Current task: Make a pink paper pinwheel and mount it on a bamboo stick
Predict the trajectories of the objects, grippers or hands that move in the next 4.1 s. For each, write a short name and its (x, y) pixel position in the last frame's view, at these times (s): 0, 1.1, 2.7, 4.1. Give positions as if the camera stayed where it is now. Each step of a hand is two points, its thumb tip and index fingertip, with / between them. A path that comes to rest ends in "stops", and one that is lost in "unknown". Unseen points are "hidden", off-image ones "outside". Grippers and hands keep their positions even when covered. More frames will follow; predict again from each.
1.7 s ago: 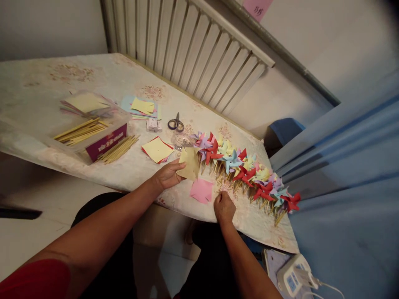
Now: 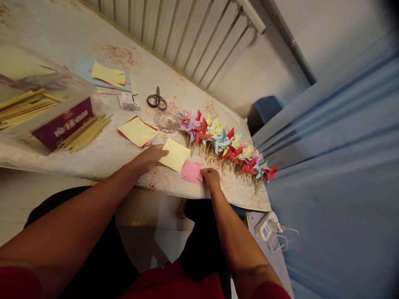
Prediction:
yellow paper square: (175, 154) (171, 154) (164, 152) (163, 154)
pink pinwheel paper: (193, 171) (193, 171) (193, 171) (195, 163)
left hand: (175, 154)/(174, 150) (167, 153)/(171, 149) (175, 161)/(178, 160) (196, 162)/(196, 162)

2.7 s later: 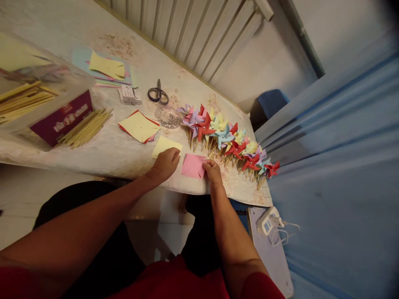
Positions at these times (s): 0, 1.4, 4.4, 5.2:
pink pinwheel paper: (194, 166) (197, 159) (195, 152) (196, 159)
left hand: (178, 157)/(180, 155) (198, 158)/(199, 158) (196, 155)/(193, 152) (191, 162)/(193, 158)

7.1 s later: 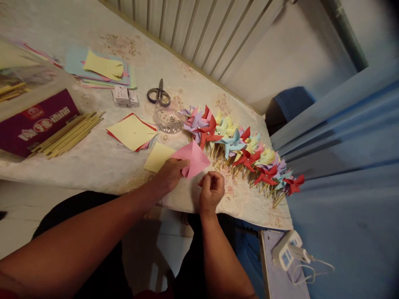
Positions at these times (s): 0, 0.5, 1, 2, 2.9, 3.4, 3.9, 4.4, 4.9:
pink pinwheel paper: (193, 159) (192, 158) (194, 160) (196, 162) (196, 173) (200, 173) (202, 167) (200, 167) (194, 159)
left hand: (193, 162)/(187, 168) (191, 163)/(185, 169) (195, 167)/(190, 172) (195, 167)/(187, 172) (195, 178)/(193, 179) (197, 176)/(191, 176) (201, 172)/(197, 174) (198, 170)/(196, 171) (192, 161)/(188, 163)
right hand: (208, 176)/(208, 174) (195, 175)/(194, 169) (197, 168)/(195, 172) (197, 168)/(195, 173) (196, 174)/(195, 173) (196, 174)/(196, 169) (201, 167)/(202, 162) (197, 167)/(198, 164) (206, 173)/(205, 169)

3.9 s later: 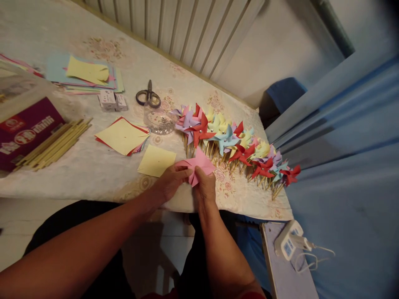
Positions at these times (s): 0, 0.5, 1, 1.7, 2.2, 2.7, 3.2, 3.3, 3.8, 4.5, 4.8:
pink pinwheel paper: (197, 166) (194, 167) (187, 159) (191, 161) (191, 162) (191, 163) (190, 162) (192, 165) (192, 176) (195, 171) (194, 168)
left hand: (195, 171)/(192, 173) (192, 169)/(190, 171) (185, 161)/(181, 163) (188, 165)/(185, 168) (189, 166)/(184, 168) (189, 166)/(184, 168) (188, 165)/(184, 168) (187, 168)/(185, 169) (187, 178)/(186, 178) (193, 168)/(192, 171) (194, 170)/(194, 168)
right hand: (196, 166)/(197, 161) (192, 166)/(193, 163) (201, 172)/(200, 168) (191, 168)/(191, 173) (193, 169)/(193, 174) (192, 169)/(193, 173) (208, 163)/(206, 166) (212, 162)/(204, 165) (191, 174)/(191, 175) (194, 169)/(196, 171) (196, 166)/(197, 165)

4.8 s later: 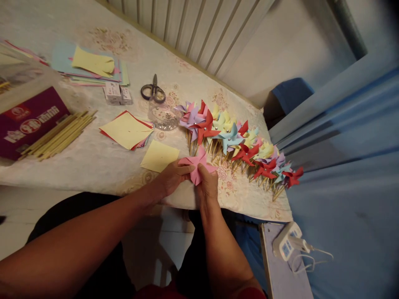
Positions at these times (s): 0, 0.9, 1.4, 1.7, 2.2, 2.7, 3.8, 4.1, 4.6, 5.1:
pink pinwheel paper: (198, 165) (189, 160) (189, 158) (189, 160) (189, 161) (189, 161) (192, 166) (190, 166) (185, 164) (169, 158)
left hand: (197, 168)/(197, 165) (187, 160)/(185, 158) (187, 160)/(183, 162) (188, 164)/(185, 165) (190, 164)/(185, 165) (190, 163)/(185, 165) (189, 170)/(185, 174) (187, 172)/(185, 173) (181, 169)/(176, 170) (166, 160)/(166, 160)
right hand: (199, 163)/(200, 162) (207, 167)/(207, 163) (192, 169)/(190, 168) (193, 165)/(192, 170) (194, 165)/(193, 171) (193, 164)/(192, 170) (193, 169)/(191, 170) (191, 169)/(190, 168) (184, 167)/(186, 165) (193, 159)/(196, 161)

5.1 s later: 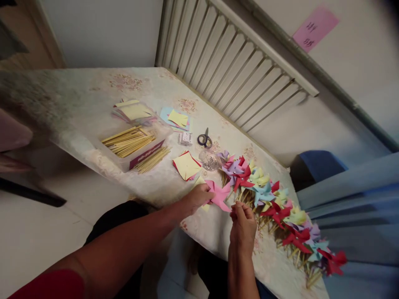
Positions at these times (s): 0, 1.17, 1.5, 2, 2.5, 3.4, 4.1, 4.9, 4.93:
pink pinwheel paper: (218, 195) (210, 185) (210, 185) (211, 185) (212, 184) (213, 186) stops
small metal pin: hidden hidden hidden hidden (217, 152) hidden hidden (224, 212) (224, 212)
left hand: (216, 196)/(215, 196) (208, 187)/(206, 187) (209, 188)/(206, 188) (208, 188)/(208, 187) (209, 187)/(208, 187) (212, 190)/(210, 190) stops
right hand: (237, 203)/(236, 204) (212, 158)/(213, 155) (212, 159)/(210, 158) (212, 158)/(209, 158) (219, 152)/(216, 152) (222, 213)/(217, 216) (225, 214)/(220, 216) stops

